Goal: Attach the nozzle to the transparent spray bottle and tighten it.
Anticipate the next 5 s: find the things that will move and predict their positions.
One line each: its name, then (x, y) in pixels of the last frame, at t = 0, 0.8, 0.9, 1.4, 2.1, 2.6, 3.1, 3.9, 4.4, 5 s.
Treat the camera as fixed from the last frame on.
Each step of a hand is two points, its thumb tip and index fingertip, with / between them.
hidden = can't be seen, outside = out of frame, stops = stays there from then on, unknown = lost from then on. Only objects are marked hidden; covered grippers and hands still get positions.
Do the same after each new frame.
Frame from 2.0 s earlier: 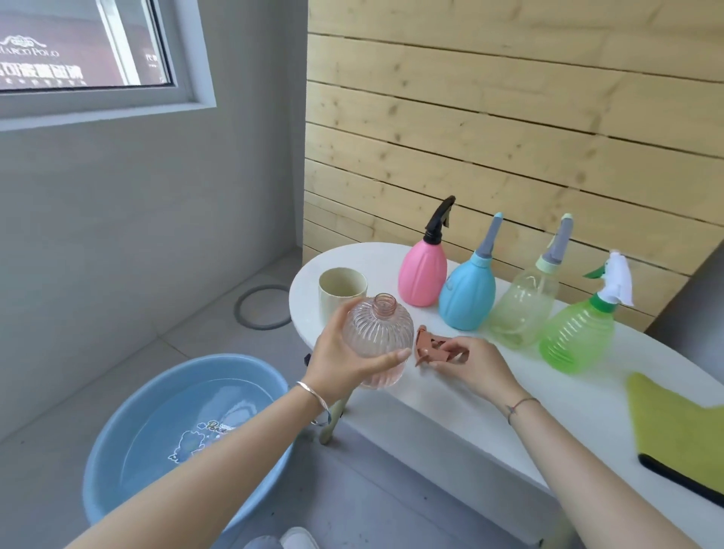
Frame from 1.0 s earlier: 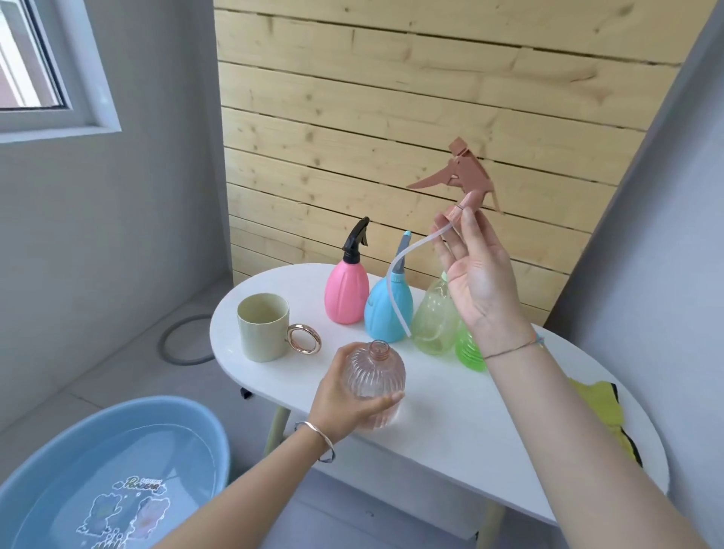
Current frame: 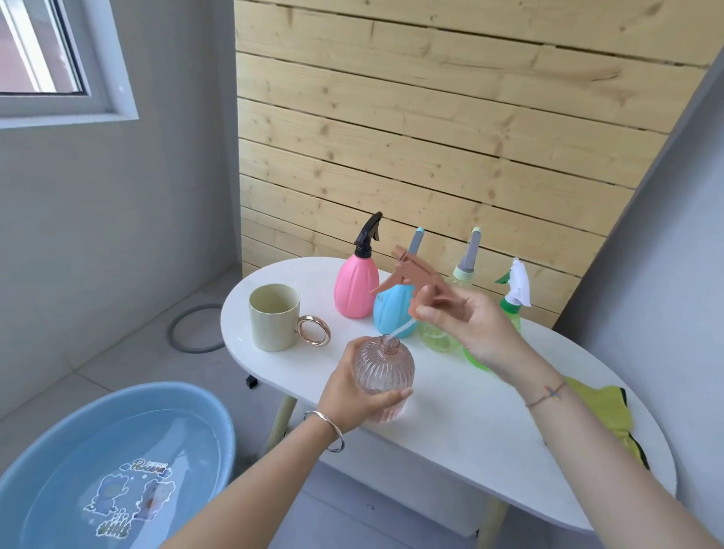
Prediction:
transparent ribbed spray bottle: (384, 375) (385, 376) (385, 375) (379, 374) (384, 376) (384, 375) (380, 376) (365, 325) (297, 239) (308, 274)
copper-pink spray nozzle: (416, 276) (387, 316) (386, 315) (392, 313) (391, 318) (391, 317) (392, 318) (381, 249) (314, 179) (318, 227)
left hand: (411, 391)/(377, 343) (410, 395)/(376, 344) (410, 393)/(377, 343) (412, 393)/(377, 347) (408, 394)/(375, 345) (408, 395)/(376, 345) (400, 396)/(378, 344) (342, 281)/(356, 284) (268, 187)/(289, 207) (279, 225)/(299, 250)
right hand: (415, 314)/(417, 306) (383, 351)/(388, 347) (380, 352)/(388, 345) (365, 341)/(395, 338) (384, 356)/(381, 337) (386, 350)/(378, 336) (377, 350)/(374, 335) (359, 284)/(362, 269) (295, 204)/(297, 198) (304, 245)/(306, 238)

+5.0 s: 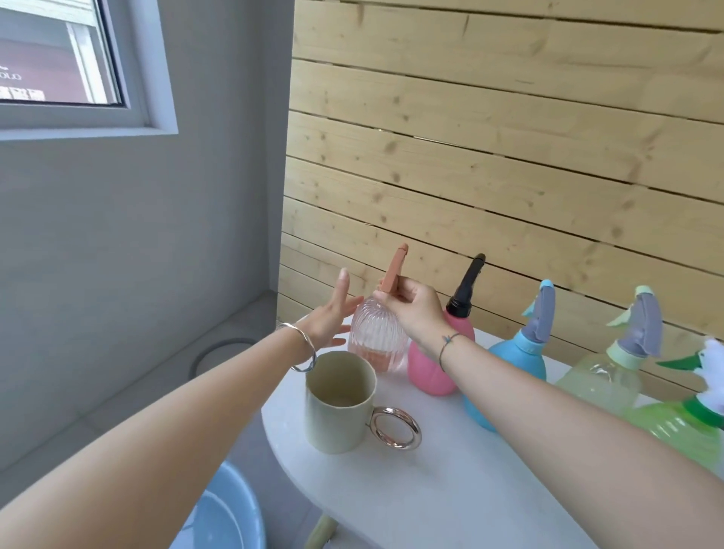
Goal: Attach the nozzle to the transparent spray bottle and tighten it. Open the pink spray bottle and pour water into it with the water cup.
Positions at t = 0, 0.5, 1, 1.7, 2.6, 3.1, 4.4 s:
pink spray bottle: (433, 364) (433, 364) (439, 351) (629, 450) (674, 486) (646, 483) (465, 543)
black spray nozzle: (466, 285) (466, 285) (463, 279) outside outside outside (631, 389)
left hand: (347, 268)/(364, 297) (357, 280)/(361, 293) (416, 322)/(402, 302) outside/(620, 411) (650, 341)/outside (634, 369)/outside outside/(501, 475)
right hand: (374, 293)/(376, 284) (428, 315)/(442, 295) (443, 296)/(448, 288) outside/(663, 258) outside/(680, 255) outside/(658, 269) (588, 392)/(576, 382)

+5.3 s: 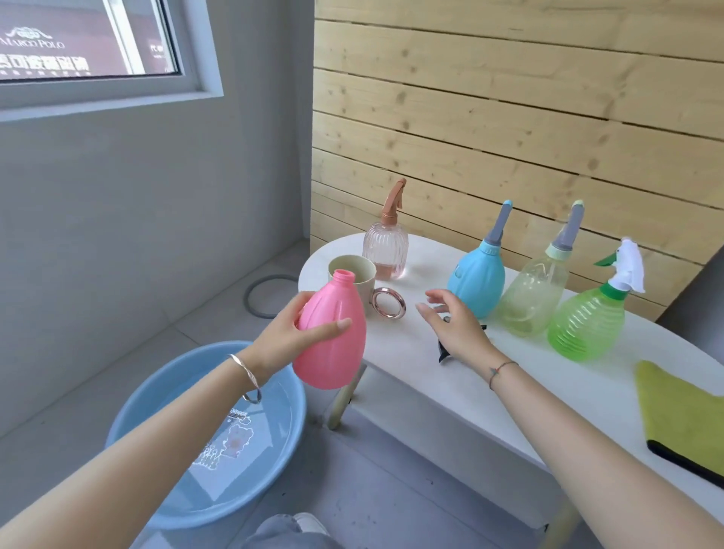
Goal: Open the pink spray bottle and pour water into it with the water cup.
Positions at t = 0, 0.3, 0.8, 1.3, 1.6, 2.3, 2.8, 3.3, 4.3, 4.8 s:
pink spray bottle: (330, 333) (252, 333) (154, 372) (153, 409) (169, 419) (166, 428) (171, 430) (180, 427) stops
cream mug with ring handle: (355, 276) (331, 284) (186, 296) (198, 375) (211, 392) (204, 410) (169, 387) (131, 383) stops
left hand: (347, 322)/(336, 298) (263, 323)/(253, 300) (166, 362)/(158, 350) (164, 400)/(152, 392) (180, 411)/(168, 400) (176, 422)/(163, 410) (190, 426)/(170, 408) (200, 434)/(180, 407) stops
right hand: (418, 304)/(423, 294) (387, 290)/(378, 301) (265, 292)/(255, 305) (242, 366)/(251, 375) (249, 386)/(259, 393) (246, 398)/(254, 408) (245, 373)/(254, 377) (223, 363)/(241, 370) (224, 359)/(245, 361) (221, 358)/(240, 360)

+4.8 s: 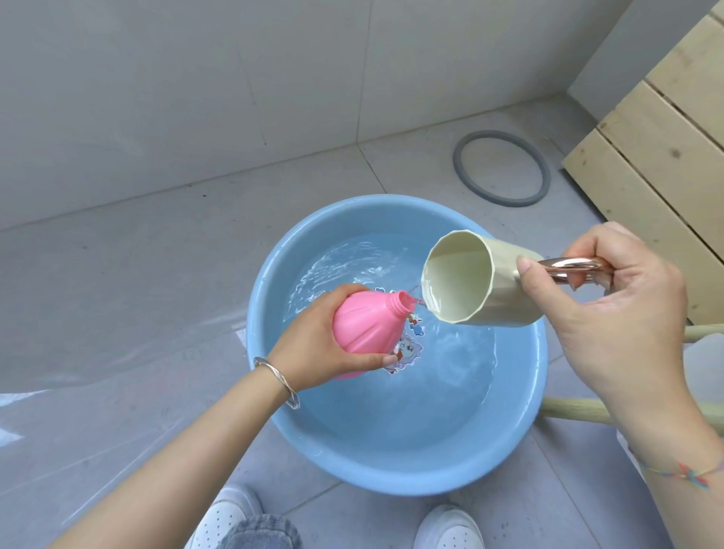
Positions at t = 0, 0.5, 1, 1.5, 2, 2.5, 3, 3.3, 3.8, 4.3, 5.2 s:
pink spray bottle: (370, 325) (374, 325) (376, 326) (377, 326) (376, 326) (362, 325) (355, 321) (355, 321) (365, 324) (375, 327) (375, 329)
cream mug with ring handle: (480, 280) (477, 277) (475, 273) (470, 264) (465, 261) (456, 326) (451, 351) (446, 351) (470, 295) (473, 286) (491, 273)
left hand: (400, 363)/(378, 295) (402, 363)/(382, 294) (404, 362)/(381, 294) (406, 363)/(382, 296) (405, 362)/(382, 297) (395, 352)/(367, 294) (388, 344)/(358, 288) (391, 343)/(358, 287) (400, 353)/(365, 290) (407, 366)/(376, 296) (405, 368)/(374, 299)
right hand: (524, 261)/(563, 287) (509, 259)/(553, 285) (496, 260)/(537, 283) (485, 262)/(521, 281) (481, 263)/(516, 283) (470, 303)/(511, 330) (451, 330)/(483, 347) (458, 328)/(489, 350) (535, 282)/(565, 318) (544, 280)/(574, 314) (533, 262)/(574, 299)

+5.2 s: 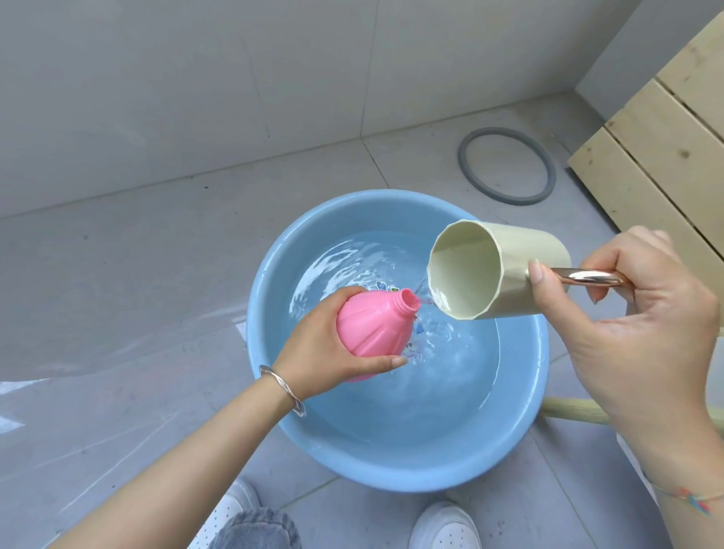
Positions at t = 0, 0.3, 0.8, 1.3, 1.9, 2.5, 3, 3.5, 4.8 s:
cream mug with ring handle: (496, 269) (498, 268) (492, 260) (470, 258) (476, 287) (455, 351) (472, 320) (478, 280) (492, 267)
left hand: (406, 364)/(375, 294) (406, 364)/(375, 296) (403, 365)/(373, 297) (404, 365)/(374, 299) (402, 357)/(367, 294) (399, 351)/(364, 291) (400, 352)/(366, 291) (404, 366)/(374, 295) (406, 367)/(376, 300)
right hand: (540, 260)/(580, 298) (533, 257)/(575, 292) (517, 259)/(551, 291) (482, 262)/(514, 295) (516, 273)/(544, 298) (461, 343)/(486, 352) (519, 307)/(544, 337) (555, 271)/(585, 311) (519, 270)/(549, 305)

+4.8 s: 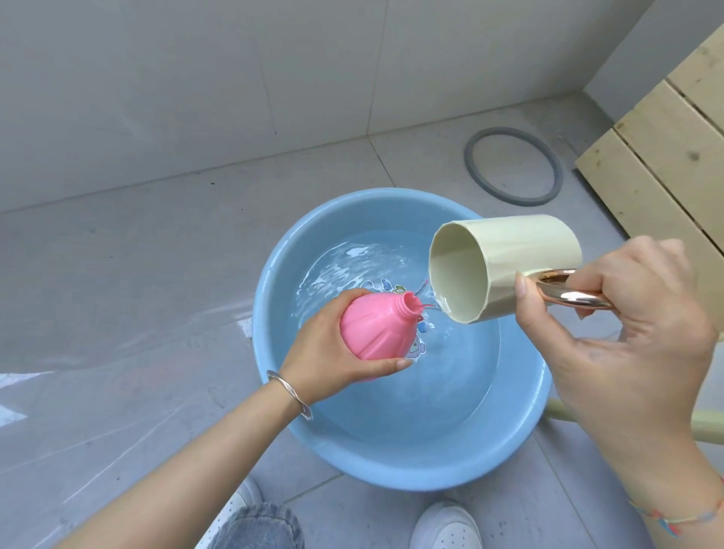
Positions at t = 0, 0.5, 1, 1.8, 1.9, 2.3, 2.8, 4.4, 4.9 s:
cream mug with ring handle: (501, 267) (488, 264) (476, 266) (464, 351) (464, 353) (459, 347) (481, 298) (493, 279) hidden
right hand: (528, 270)/(559, 306) (500, 275)/(528, 314) (486, 282)/(517, 315) (476, 333)/(503, 348) (476, 336)/(501, 352) (477, 328)/(504, 348) (550, 285)/(577, 318) (534, 268)/(586, 312) unknown

